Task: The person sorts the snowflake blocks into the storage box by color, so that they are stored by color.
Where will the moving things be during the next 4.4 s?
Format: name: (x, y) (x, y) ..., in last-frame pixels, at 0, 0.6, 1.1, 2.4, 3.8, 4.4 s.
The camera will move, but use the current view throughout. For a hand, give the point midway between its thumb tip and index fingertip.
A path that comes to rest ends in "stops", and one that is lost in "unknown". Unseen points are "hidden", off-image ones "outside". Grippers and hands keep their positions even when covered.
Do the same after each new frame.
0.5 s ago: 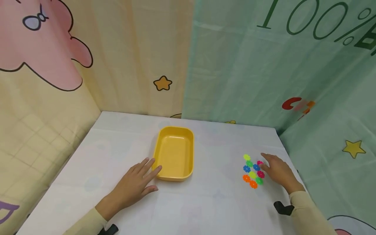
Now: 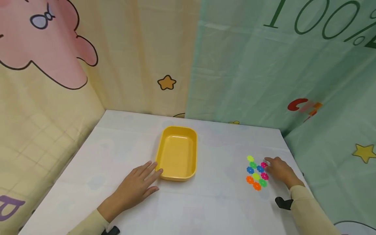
pink snowflake block: (264, 165) (264, 165) (266, 166) (199, 128) (170, 139) (170, 139)
right hand: (267, 166) (266, 168) (269, 166) (203, 127) (173, 140) (171, 137)

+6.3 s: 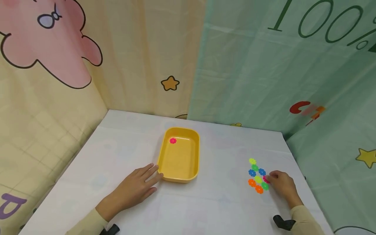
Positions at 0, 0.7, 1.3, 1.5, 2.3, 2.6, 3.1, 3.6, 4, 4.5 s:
pink snowflake block: (266, 179) (265, 178) (266, 179) (267, 180) (266, 176) (263, 168) (253, 156) (241, 146) (230, 140) (216, 131)
right hand: (270, 177) (267, 179) (268, 179) (270, 179) (270, 174) (266, 167) (256, 155) (244, 145) (232, 138) (217, 130)

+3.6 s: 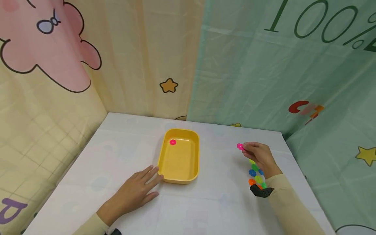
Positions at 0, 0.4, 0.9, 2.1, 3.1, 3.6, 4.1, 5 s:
pink snowflake block: (240, 146) (229, 140) (215, 131) (184, 134) (182, 140) (179, 144) stops
right hand: (244, 145) (232, 139) (216, 130) (185, 133) (185, 139) (182, 143) (182, 141) (193, 132)

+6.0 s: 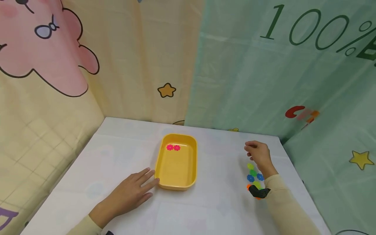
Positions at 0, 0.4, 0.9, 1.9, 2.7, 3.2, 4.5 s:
blue snowflake block: (260, 177) (260, 177) (260, 177) (259, 175) (260, 177) (259, 166) (212, 136)
right hand: (244, 145) (260, 156) (266, 170) (260, 176) (263, 177) (263, 166) (214, 135)

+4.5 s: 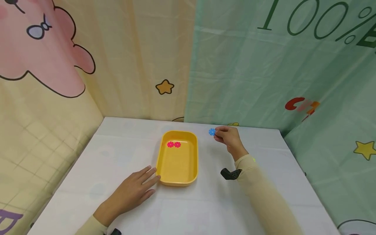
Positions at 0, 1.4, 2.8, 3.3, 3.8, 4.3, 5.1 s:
blue snowflake block: (212, 132) (171, 149) stops
right hand: (215, 131) (171, 148) (172, 144) (184, 134) (217, 146) (245, 153) (255, 167)

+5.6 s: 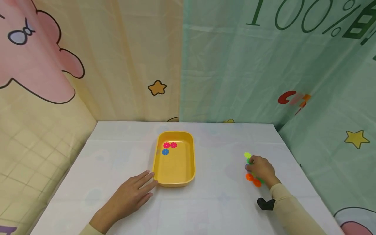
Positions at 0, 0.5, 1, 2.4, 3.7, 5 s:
blue snowflake block: (248, 167) (248, 167) (249, 167) (234, 148) (200, 128) (171, 141)
right hand: (248, 167) (249, 166) (249, 166) (236, 146) (203, 126) (172, 140)

